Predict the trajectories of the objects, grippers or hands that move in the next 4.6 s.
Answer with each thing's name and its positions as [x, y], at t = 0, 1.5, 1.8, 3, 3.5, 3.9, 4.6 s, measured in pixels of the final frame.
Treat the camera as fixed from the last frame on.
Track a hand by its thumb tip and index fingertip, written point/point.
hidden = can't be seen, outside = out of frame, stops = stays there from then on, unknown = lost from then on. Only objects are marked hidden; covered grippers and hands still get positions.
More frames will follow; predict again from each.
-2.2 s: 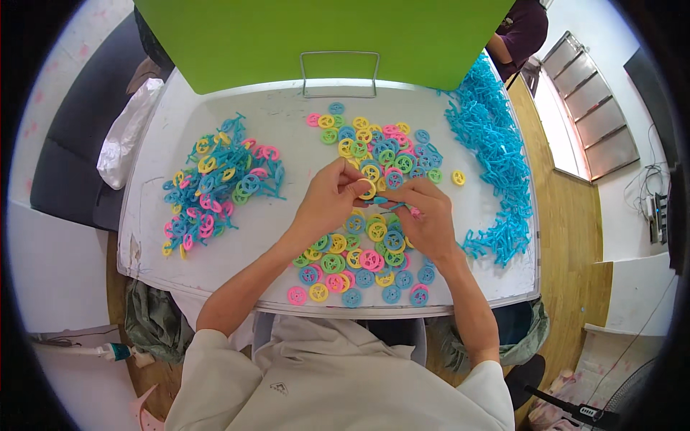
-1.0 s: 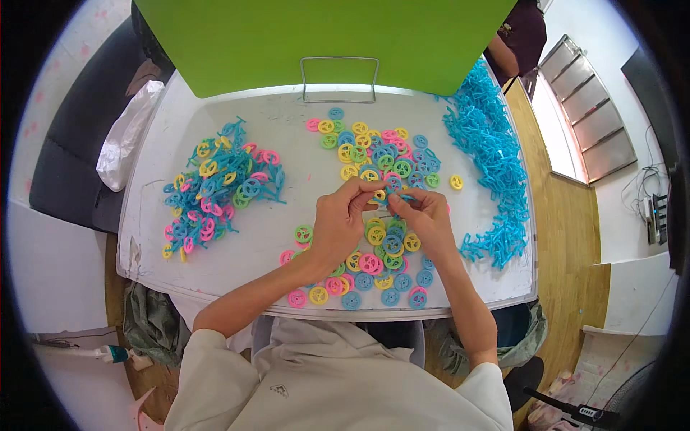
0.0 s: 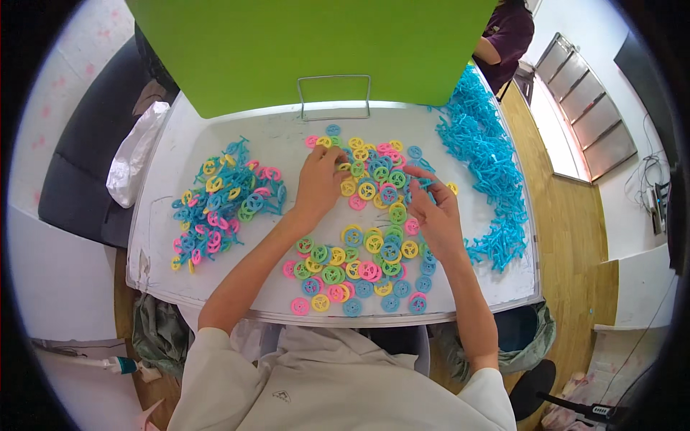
blue plastic toy frame: [423, 183] [387, 197] [391, 198] hidden hidden hidden hidden
yellow plastic wheel: [344, 167] [371, 195] [373, 195] hidden hidden hidden hidden
yellow plastic wheel: hidden hidden hidden [345, 187] [347, 187] [352, 186] [367, 205]
blue plastic toy frame: hidden hidden hidden hidden [449, 166] [416, 183] [391, 206]
left hand: [345, 172]/[344, 158] [367, 190]/[372, 182] [367, 191]/[372, 183] [244, 155]/[253, 141] [338, 188]/[343, 177] [350, 185]/[352, 178] [366, 199]/[370, 202]
right hand: [415, 184]/[405, 169] [384, 204]/[386, 190] [385, 200]/[388, 193] [480, 174]/[489, 165] [469, 163]/[465, 158] [412, 187]/[407, 172] [385, 215]/[383, 202]

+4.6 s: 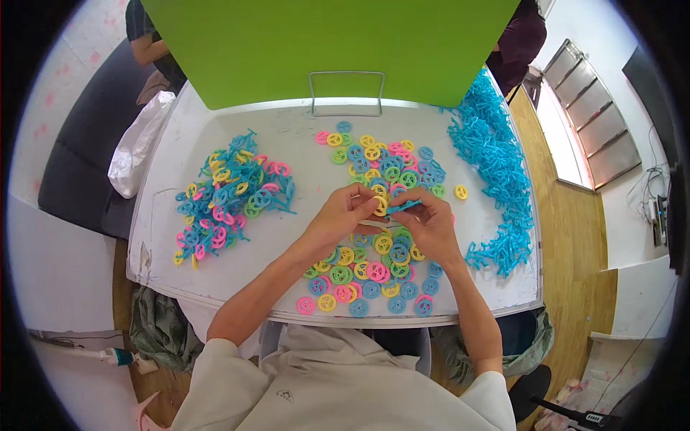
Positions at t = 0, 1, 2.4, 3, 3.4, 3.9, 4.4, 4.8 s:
blue plastic toy frame: [402, 207] [407, 200] [418, 201] [409, 203] [400, 211] [395, 200] [397, 204] [394, 206]
left hand: [377, 199]/[380, 202] [378, 197]/[382, 193] [377, 186]/[380, 189] [381, 194]/[384, 195] [376, 197]/[377, 198] [377, 194]/[380, 190] [378, 195]/[382, 186] [374, 192]/[377, 185]
right hand: [396, 216]/[394, 203] [396, 203]/[397, 197] [400, 197]/[400, 191] [394, 208]/[394, 189] [387, 216]/[389, 195] [393, 206]/[397, 190] [395, 200]/[395, 198] [393, 200]/[396, 197]

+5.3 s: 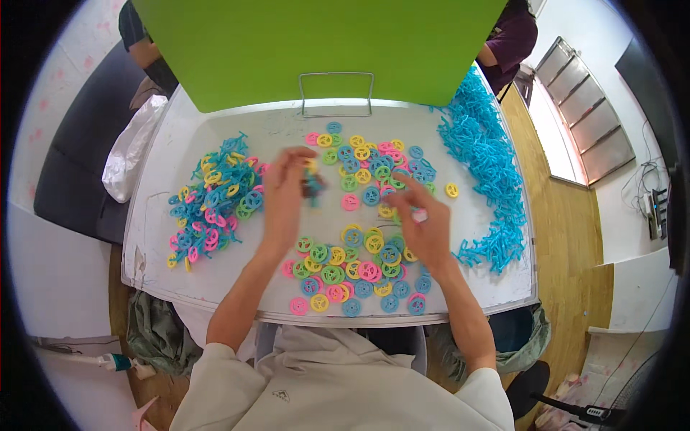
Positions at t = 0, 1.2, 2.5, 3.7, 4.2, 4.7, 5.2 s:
blue plastic toy frame: [313, 186] [240, 238] stops
yellow plastic wheel: [310, 165] [238, 257] stops
green plastic wheel: hidden hidden [367, 189] [365, 194] [363, 202] stops
blue plastic toy frame: hidden hidden [418, 185] [389, 200] [384, 207] stops
left hand: [303, 163]/[312, 162] [350, 245]/[351, 211] [366, 186]/[366, 183] [365, 195]/[363, 192] [363, 195]/[362, 200] [367, 199]/[365, 204] [366, 202]/[362, 203]
right hand: [397, 200]/[394, 182] [488, 169]/[495, 170] [417, 192]/[423, 178] [383, 209]/[385, 196] [391, 213]/[383, 204] [390, 212]/[388, 202] [386, 216]/[384, 207]

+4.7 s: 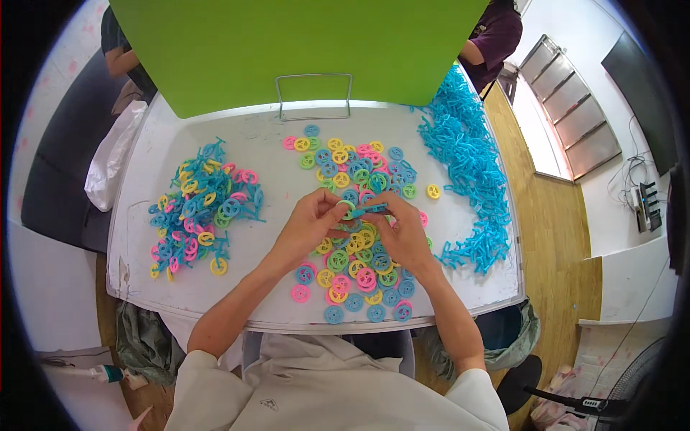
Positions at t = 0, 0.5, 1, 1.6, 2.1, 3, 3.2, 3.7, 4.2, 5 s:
green plastic wheel: [345, 209] [346, 208] [352, 208] [356, 202] [359, 204] hidden hidden hidden hidden hidden
blue plastic toy frame: [367, 210] [365, 213] [373, 211] [377, 200] [377, 202] [405, 193] [394, 193] [375, 200] [374, 201] [368, 197]
green plastic wheel: hidden hidden hidden hidden hidden [325, 184] [324, 182] [349, 202] stops
left hand: [346, 203]/[344, 208] [345, 207]/[341, 208] [351, 206]/[347, 208] [347, 200]/[352, 189] [347, 205]/[351, 198] [321, 188]/[325, 171] [329, 193]/[328, 177] [352, 201]/[352, 198] [344, 205]/[347, 201] [342, 200]/[348, 189]
right hand: [370, 216]/[367, 206] [365, 220]/[364, 211] [367, 219]/[368, 211] [371, 209]/[373, 205] [373, 203]/[369, 204] [388, 192]/[381, 182] [381, 193]/[377, 186] [367, 205]/[368, 199] [361, 210]/[364, 196] [363, 203]/[364, 197]

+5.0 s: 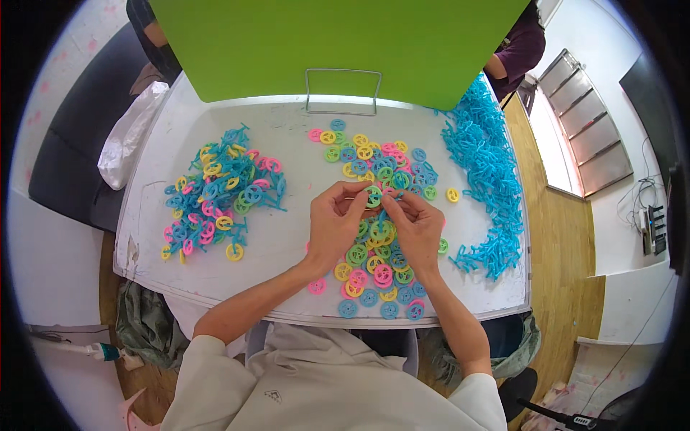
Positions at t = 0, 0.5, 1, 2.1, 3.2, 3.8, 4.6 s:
blue plastic toy frame: [391, 195] [387, 201] [367, 196] [282, 219] stops
green plastic wheel: [372, 196] [369, 194] [352, 181] [291, 204] stops
pink plastic wheel: hidden hidden hidden [356, 205] [366, 202] [363, 200] [379, 200]
blue plastic toy frame: hidden hidden hidden [472, 178] [387, 209] [391, 205] [402, 198]
left hand: [366, 195]/[372, 186] [363, 195]/[366, 187] [341, 173]/[349, 170] [352, 213]/[354, 201] [366, 201]/[367, 199] [364, 198]/[363, 198] [371, 201]/[379, 195]
right hand: [386, 200]/[386, 195] [383, 201]/[385, 200] [382, 213]/[384, 194] [482, 173]/[483, 171] [382, 217]/[383, 203] [382, 214]/[383, 205] [392, 203]/[392, 199]

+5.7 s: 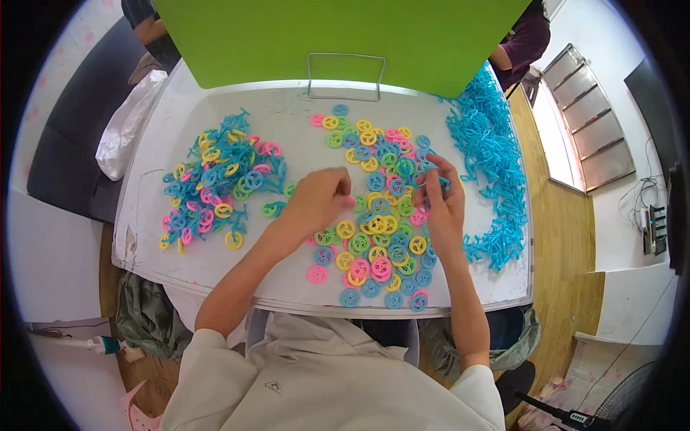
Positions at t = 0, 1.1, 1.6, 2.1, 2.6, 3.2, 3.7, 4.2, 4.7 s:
blue plastic toy frame: [436, 181] [394, 192] [392, 192] [388, 195] [384, 204] [399, 185] [395, 185] hidden hidden
pink plastic wheel: [347, 201] [366, 192] [374, 187] [371, 192] [374, 186] [376, 185] hidden hidden hidden
left hand: [350, 202]/[348, 191] [368, 192]/[365, 188] [367, 184]/[378, 173] [363, 190]/[373, 180] [366, 185]/[373, 173] [375, 188]/[376, 181] [378, 198]/[384, 174] [287, 167]/[298, 159] [320, 180]/[331, 174]
right hand: [425, 176]/[426, 157] [380, 200]/[387, 182] [388, 198]/[389, 186] [380, 200]/[384, 191] [383, 195]/[387, 187] [395, 189]/[399, 173] [392, 193]/[396, 173] [485, 169]/[489, 163] [489, 185]/[493, 181]

